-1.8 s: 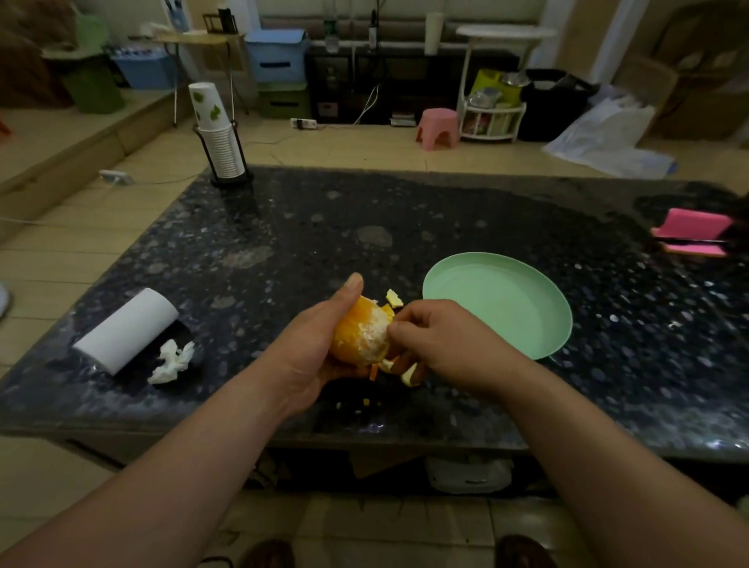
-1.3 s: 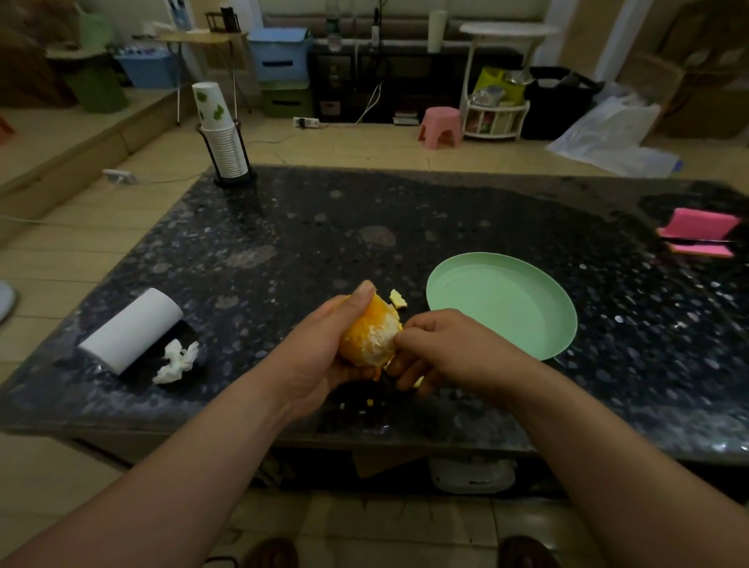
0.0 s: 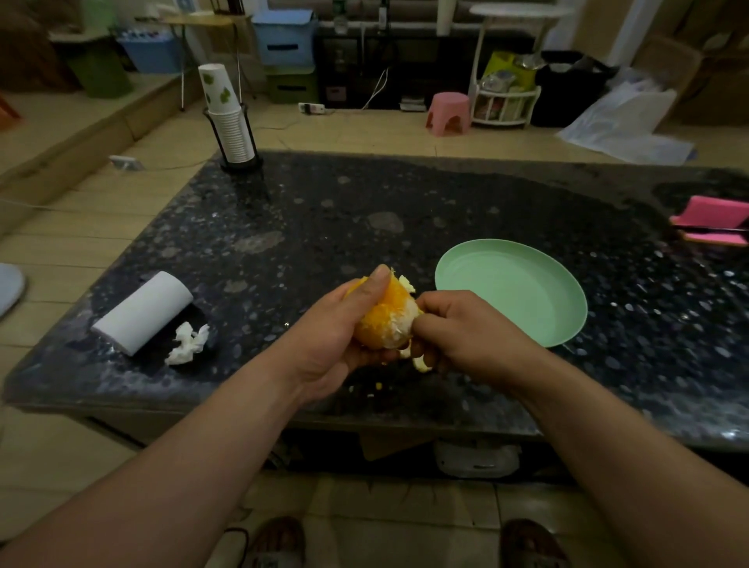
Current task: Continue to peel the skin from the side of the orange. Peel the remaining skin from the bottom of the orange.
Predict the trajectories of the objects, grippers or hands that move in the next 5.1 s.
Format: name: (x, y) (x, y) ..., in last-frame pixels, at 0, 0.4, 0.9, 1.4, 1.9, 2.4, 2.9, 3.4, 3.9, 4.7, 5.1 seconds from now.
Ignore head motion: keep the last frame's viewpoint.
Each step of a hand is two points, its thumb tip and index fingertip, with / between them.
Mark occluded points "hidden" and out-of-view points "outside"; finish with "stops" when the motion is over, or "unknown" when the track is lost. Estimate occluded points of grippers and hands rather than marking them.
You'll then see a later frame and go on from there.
orange: (385, 316) (369, 303) (367, 296) (356, 301) (373, 312) (365, 305) (350, 287) (369, 302) (353, 293) (346, 291) (360, 297)
large orange peel piece: hidden hidden hidden hidden hidden (407, 297) (400, 282) (407, 298) (405, 293) (407, 310) hidden
left hand: (386, 271)/(398, 292) (359, 257)/(392, 284) (352, 251)/(397, 280) (346, 259)/(377, 284) (385, 271)/(395, 286) (363, 259)/(391, 283) (334, 243)/(385, 266) (392, 289)/(381, 275) (362, 263)/(375, 274) (350, 259)/(359, 266) (366, 270)/(378, 275)
right hand: (415, 326)/(412, 339) (416, 319)/(411, 331) (411, 307)/(412, 324) (414, 310)/(403, 302) (401, 304)/(408, 327) (419, 307)/(413, 324) (407, 291)/(407, 301) (402, 299)/(406, 332) (413, 294)/(393, 304) (414, 316)/(407, 313) (397, 297)/(391, 293)

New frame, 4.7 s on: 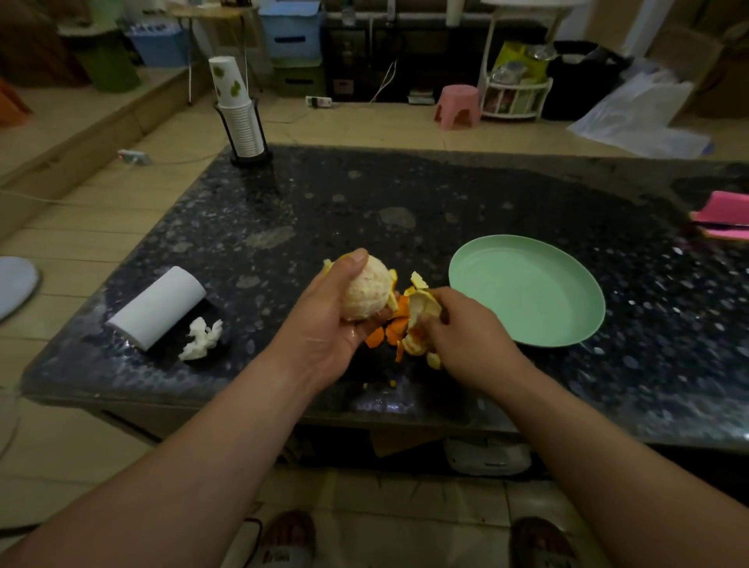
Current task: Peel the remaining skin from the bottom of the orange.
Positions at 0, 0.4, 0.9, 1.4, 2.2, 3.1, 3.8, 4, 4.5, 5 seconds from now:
orange: (362, 287) (376, 293) (396, 295) (382, 285) (382, 299) (382, 304) (359, 290) (364, 298) (375, 308) (375, 305)
left hand: (367, 255)/(374, 262) (383, 266)/(395, 271) (428, 316)/(403, 268) (411, 298)/(390, 260) (409, 299)/(401, 271) (398, 288)/(405, 275) (359, 265)/(377, 261) (369, 274)/(380, 274) (386, 290)/(396, 282) (393, 294)/(401, 279)
right hand: (429, 312)/(421, 309) (414, 293)/(407, 290) (430, 298)/(408, 306) (421, 280)/(411, 284) (423, 309)/(409, 299) (417, 312)/(422, 312) (431, 303)/(421, 301) (415, 299)/(406, 275) (408, 313)/(411, 325) (408, 321)/(409, 326)

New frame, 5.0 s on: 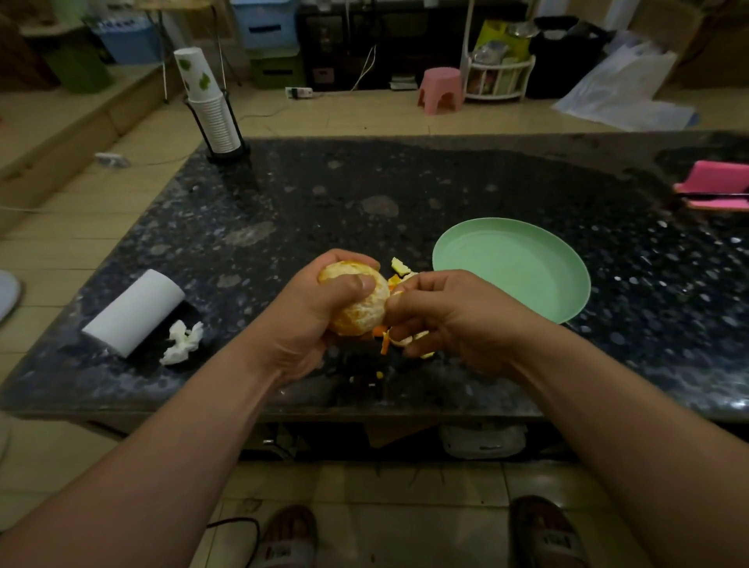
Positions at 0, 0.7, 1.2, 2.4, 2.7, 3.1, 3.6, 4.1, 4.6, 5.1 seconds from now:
orange: (353, 297) (361, 293) (360, 296) (367, 301) (359, 295) (347, 283) (336, 281) (325, 272) (314, 265) (319, 261)
stringy orange peel piece: hidden hidden hidden hidden (404, 292) (395, 289) (387, 287) (386, 301) (426, 296) hidden
left hand: (370, 285)/(379, 270) (382, 292)/(383, 266) (382, 289)/(380, 266) (391, 298)/(390, 272) (373, 276)/(382, 261) (341, 256)/(364, 250) (330, 246)/(352, 257) (308, 234)/(330, 247) (295, 240)/(318, 246) (298, 237)/(330, 247)
right hand: (388, 312)/(389, 316) (392, 305)/(404, 320) (393, 303)/(395, 314) (397, 305)/(403, 324) (404, 301)/(397, 317) (402, 297)/(386, 305) (395, 301)/(379, 310) (392, 316)/(372, 320) (436, 304)/(428, 318) (405, 301)/(396, 267)

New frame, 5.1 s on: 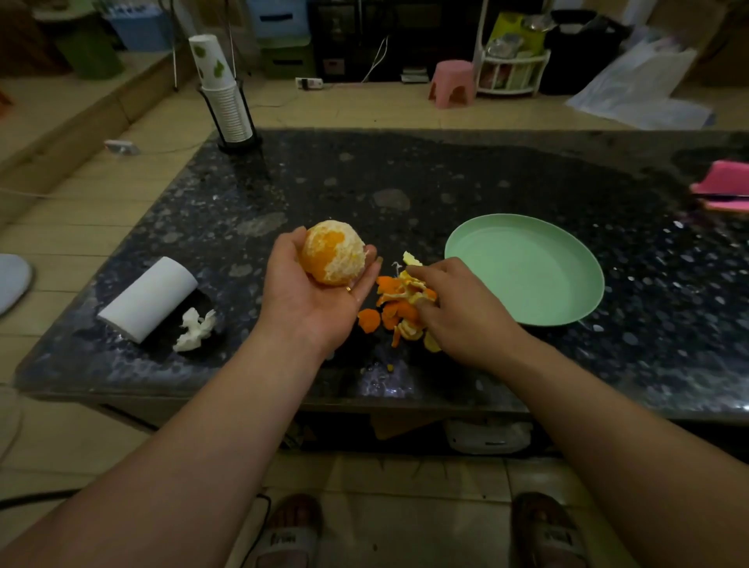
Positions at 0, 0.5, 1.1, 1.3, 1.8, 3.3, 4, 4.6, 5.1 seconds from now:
orange: (332, 253) (331, 249) (306, 242) (303, 241) (336, 246) (368, 253) (377, 263) (379, 265) (370, 274)
pile of orange peel scraps: (404, 303) (394, 292) (399, 265) (400, 257) (416, 261) stops
left hand: (313, 228)/(344, 239) (312, 225)/(345, 236) (282, 216)/(320, 224) (280, 216)/(315, 222) (314, 216)/(349, 231) (340, 216)/(390, 243) (361, 223)/(398, 244) (367, 218)/(379, 242) (361, 238)/(384, 250)
right hand: (417, 295)/(409, 261) (419, 297)/(417, 279) (361, 296)/(353, 268) (362, 288)/(358, 259) (386, 287)/(387, 278) (387, 270)/(394, 254) (407, 262)/(414, 249) (411, 272)/(416, 277) (431, 257)/(419, 254)

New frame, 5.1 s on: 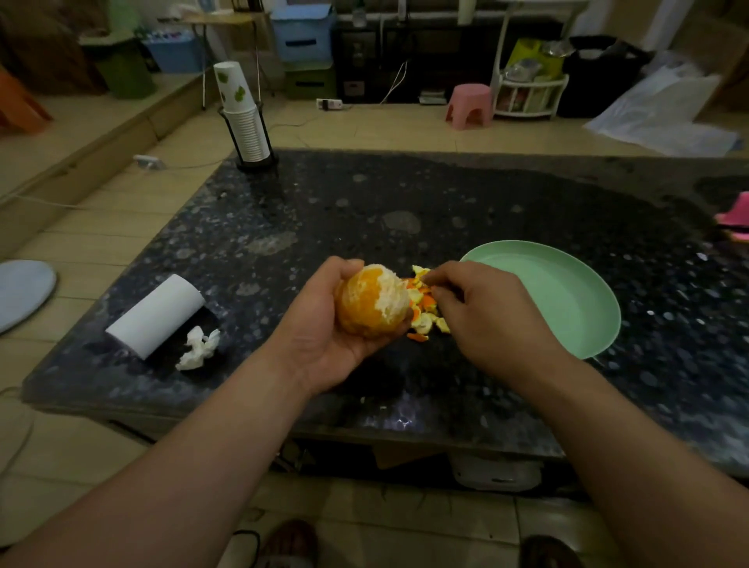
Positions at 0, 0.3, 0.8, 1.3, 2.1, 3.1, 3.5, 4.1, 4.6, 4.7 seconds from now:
orange: (373, 301) (366, 299) (363, 297) (358, 282) (368, 282) (380, 265) (374, 273) (377, 275) (379, 281) (379, 286)
left hand: (366, 265)/(389, 277) (365, 264)/(384, 270) (368, 263)/(382, 266) (349, 248)/(369, 256) (348, 258)/(377, 267) (353, 249)/(388, 246) (362, 256)/(381, 245) (373, 265)/(378, 243) (378, 264)/(381, 256) (381, 260)/(386, 263)
right hand: (437, 285)/(425, 282) (405, 286)/(400, 267) (396, 297)/(401, 302) (396, 303)/(401, 313) (382, 284)/(387, 265) (381, 307)/(410, 239) (405, 280)/(410, 280) (395, 294)/(403, 284) (407, 288)/(413, 292) (412, 285)/(416, 288)

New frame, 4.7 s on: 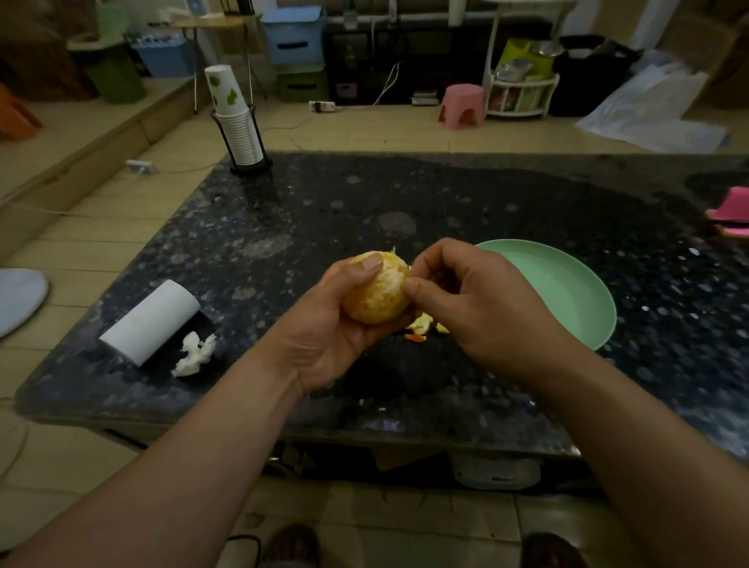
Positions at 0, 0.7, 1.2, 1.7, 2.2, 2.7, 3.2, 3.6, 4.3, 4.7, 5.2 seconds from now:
orange: (376, 287) (340, 271) (338, 275) (364, 285) (369, 289) (371, 290) (356, 281) (341, 279) (357, 291) (363, 296) (367, 303)
left hand: (377, 262)/(382, 264) (306, 240)/(364, 263) (313, 241)/(349, 261) (357, 261)/(375, 268) (367, 268)/(376, 260) (365, 268)/(383, 271) (347, 255)/(365, 261) (328, 247)/(345, 259) (342, 255)/(367, 263) (358, 258)/(376, 265) (364, 264)/(387, 281)
right hand: (409, 286)/(413, 288) (407, 290)/(413, 297) (409, 306)/(417, 309) (383, 286)/(389, 264) (395, 290)/(399, 286) (400, 287)/(404, 293) (389, 296)/(395, 300) (406, 308)/(410, 305) (408, 296)/(411, 298) (386, 314)/(386, 289) (384, 315)/(392, 304)

